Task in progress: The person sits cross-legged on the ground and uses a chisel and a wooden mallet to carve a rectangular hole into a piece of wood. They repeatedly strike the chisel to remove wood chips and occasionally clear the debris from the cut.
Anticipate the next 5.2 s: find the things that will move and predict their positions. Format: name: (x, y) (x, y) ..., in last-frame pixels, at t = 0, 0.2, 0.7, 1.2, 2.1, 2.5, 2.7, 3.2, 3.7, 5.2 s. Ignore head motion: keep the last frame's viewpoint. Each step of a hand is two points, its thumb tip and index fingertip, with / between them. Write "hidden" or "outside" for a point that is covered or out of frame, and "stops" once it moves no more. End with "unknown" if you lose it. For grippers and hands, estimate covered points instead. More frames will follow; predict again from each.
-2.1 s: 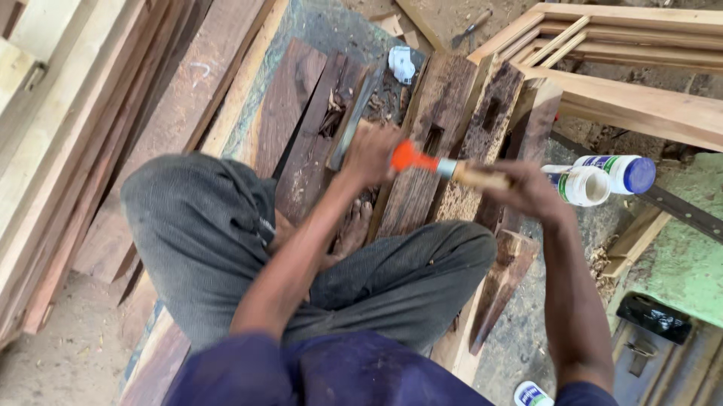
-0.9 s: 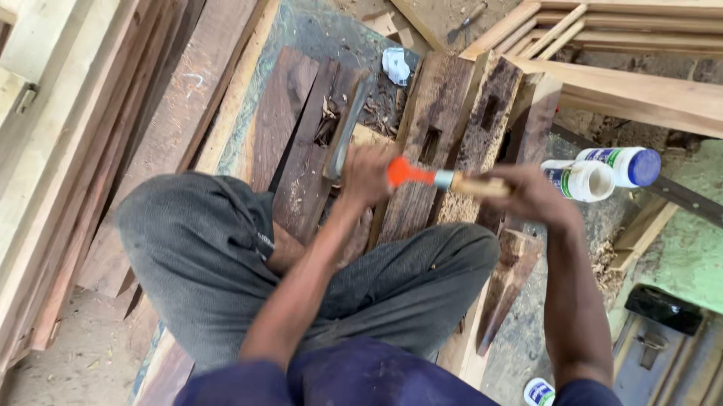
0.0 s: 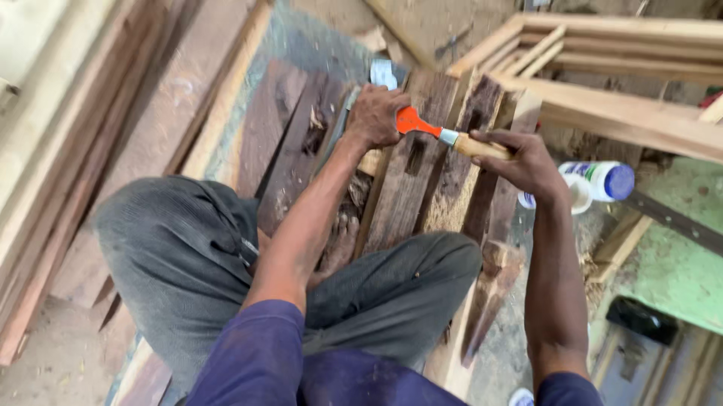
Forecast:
orange chisel with wooden handle: (429, 129) (413, 169) (414, 147) (423, 134) (406, 191) (424, 149) (442, 181) (425, 216) (414, 228) (404, 185)
left hand: (396, 121)/(402, 113) (393, 158)/(389, 153) (393, 137)/(389, 135) (401, 128)/(399, 119) (390, 184)/(386, 172) (393, 168)/(411, 147) (415, 171)/(441, 158) (442, 166)/(422, 135) (436, 146)/(429, 154) (372, 183)/(364, 142)
right hand: (476, 160)/(474, 134) (467, 193)/(457, 176) (464, 177)/(458, 158) (474, 162)/(471, 139) (459, 215)/(452, 190) (483, 209)/(484, 178) (476, 239)/(481, 201) (398, 251)/(410, 233) (393, 260)/(404, 240) (377, 187)/(373, 165)

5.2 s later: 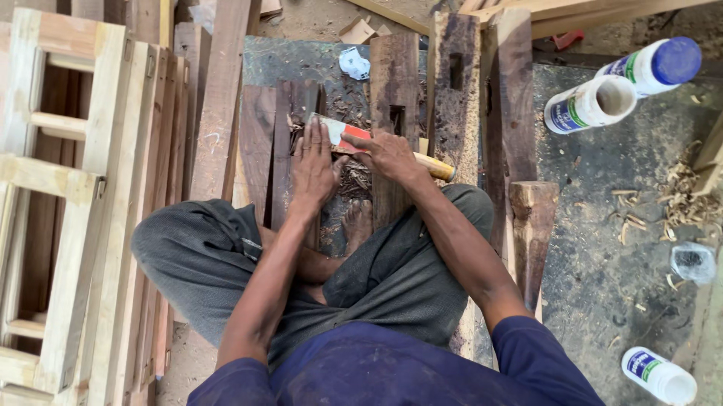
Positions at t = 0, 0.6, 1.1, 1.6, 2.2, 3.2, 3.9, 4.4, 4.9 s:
orange chisel with wooden handle: (378, 147) (382, 145) (385, 159) (393, 148) (399, 162) (399, 129) (440, 159) (460, 158) (422, 165)
dark rectangular sharpening stone: (319, 111) (319, 111) (319, 111) (319, 111) (319, 111) (356, 151) (361, 121) (369, 108) (456, 109)
left hand: (346, 156)/(321, 122) (362, 171)/(322, 126) (370, 187)/(324, 148) (369, 194)/(336, 151) (382, 192)/(344, 146) (330, 142)/(296, 118) (356, 150)/(327, 136) (361, 129)/(353, 124) (420, 145)/(423, 129)
right hand: (353, 158)/(342, 139) (363, 156)/(356, 145) (363, 171)/(351, 162) (371, 161)/(377, 155) (383, 169)/(370, 167) (398, 139)/(394, 103) (465, 136)/(431, 148) (486, 136)/(454, 138) (472, 147)/(443, 157)

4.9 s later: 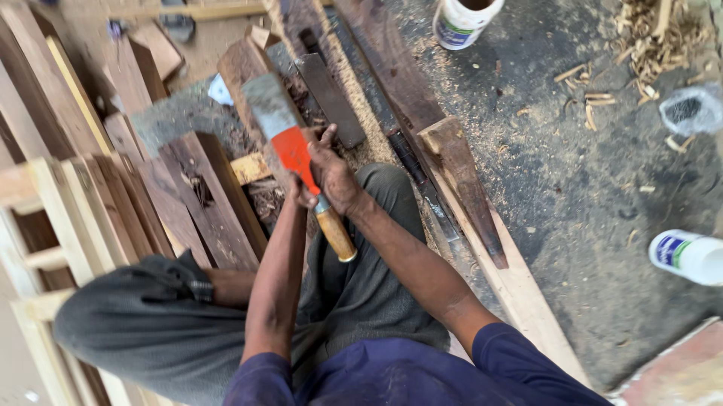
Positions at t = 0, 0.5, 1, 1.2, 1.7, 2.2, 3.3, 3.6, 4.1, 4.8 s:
orange chisel with wooden handle: (305, 175) (324, 149) (164, 176) (135, 137) (139, 170) (187, 107) (277, 83) (273, 85) (282, 86) (240, 94)
wooden mallet: (463, 183) (463, 183) (463, 183) (463, 183) (468, 171) (423, 180) (525, 206) (516, 205) (411, 116) (299, 93)
left hand: (310, 151)/(311, 133) (319, 196)/(312, 165) (118, 132)/(139, 127) (144, 131)/(134, 132) (126, 141)/(125, 147) (190, 105)/(186, 80) (302, 94)/(293, 75) (302, 89)/(292, 77) (305, 96)/(297, 74) (266, 90)/(260, 76)
right hand: (318, 144)/(295, 168) (346, 123)/(317, 125) (354, 140)/(350, 123) (457, 170)/(484, 148) (453, 209)/(471, 200) (396, 228)/(419, 214) (491, 194)/(556, 162) (491, 190)/(526, 160) (352, 181)/(376, 134) (318, 163)/(342, 117)

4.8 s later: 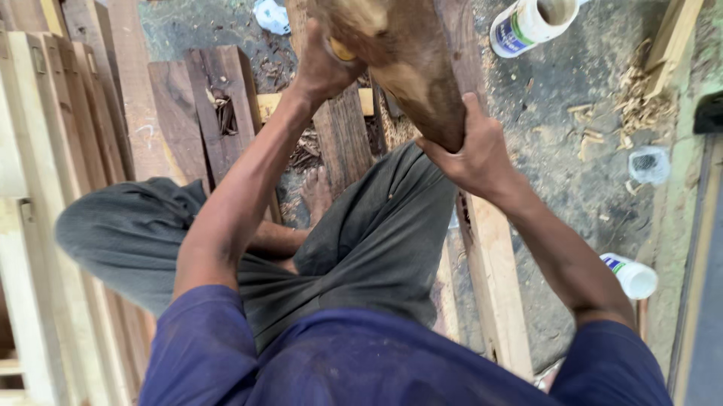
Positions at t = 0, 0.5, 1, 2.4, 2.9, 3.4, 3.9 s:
orange chisel with wooden handle: (341, 50) (339, 56) (335, 51) hidden hidden (409, 34) (302, 4)
wooden mallet: (407, 62) (623, 105) (651, 84) (376, 70) (391, 65) (502, 118) (500, 100)
left hand: (377, 52)/(371, 34) (369, 61)/(359, 59) (366, 57)/(358, 52) (362, 57)/(349, 54) (356, 65)/(344, 58) (405, 63)/(390, 48) (342, 10)/outside
right hand: (420, 144)/(454, 99) (445, 137)/(470, 91) (543, 112)/(559, 66) (417, 158)/(435, 121) (429, 143)/(451, 102) (457, 186)/(448, 187) (464, 167)/(452, 182)

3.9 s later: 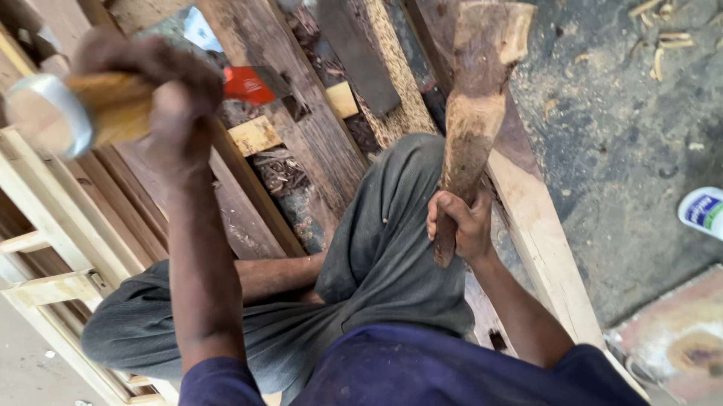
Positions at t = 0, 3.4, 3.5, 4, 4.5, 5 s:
orange chisel with wooden handle: (152, 99) (259, 85) (274, 82) (275, 93) (276, 103) (258, 74)
wooden mallet: (474, 118) (424, 149) (493, 144) (324, 132) (313, 114) (326, 100)
left hand: (214, 78)/(175, 55) (291, 78)/(288, 74) (305, 74)/(298, 72) (302, 77)/(286, 57) (285, 65)/(263, 46) (285, 62)/(282, 45)
right hand: (445, 195)/(435, 207) (401, 230)/(422, 174) (386, 211)/(401, 167) (365, 200)/(385, 151) (362, 179)/(382, 134) (379, 183)/(401, 126)

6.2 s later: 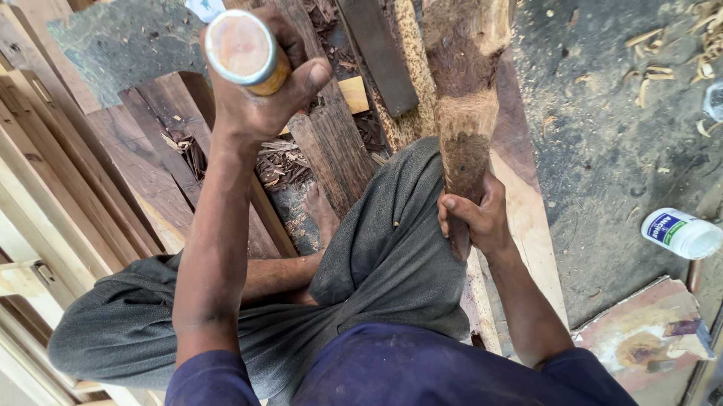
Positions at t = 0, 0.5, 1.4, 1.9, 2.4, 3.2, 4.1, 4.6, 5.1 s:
orange chisel with wooden handle: (255, 63) hidden hidden (274, 61) (232, 51) (265, 79) (288, 128) (266, 90) (249, 113)
wooden mallet: (467, 113) (320, 112) (310, 145) (414, 110) (449, 81) (334, 80) (340, 136) (424, 113) (459, 136)
left hand: (322, 70)/(298, 64) (315, 76)/(303, 61) (288, 88)/(291, 74) (312, 48)/(289, 41) (299, 41)/(274, 48) (315, 67)/(288, 47) (312, 53)/(295, 28) (312, 68)/(289, 59) (310, 93)/(291, 91)
right hand: (448, 197)/(449, 177) (454, 210)/(484, 158) (431, 231)/(448, 176) (433, 207)/(445, 155) (443, 168)/(446, 146) (429, 219)/(460, 144) (419, 230)/(434, 162) (438, 206)/(457, 156) (452, 215)/(456, 197)

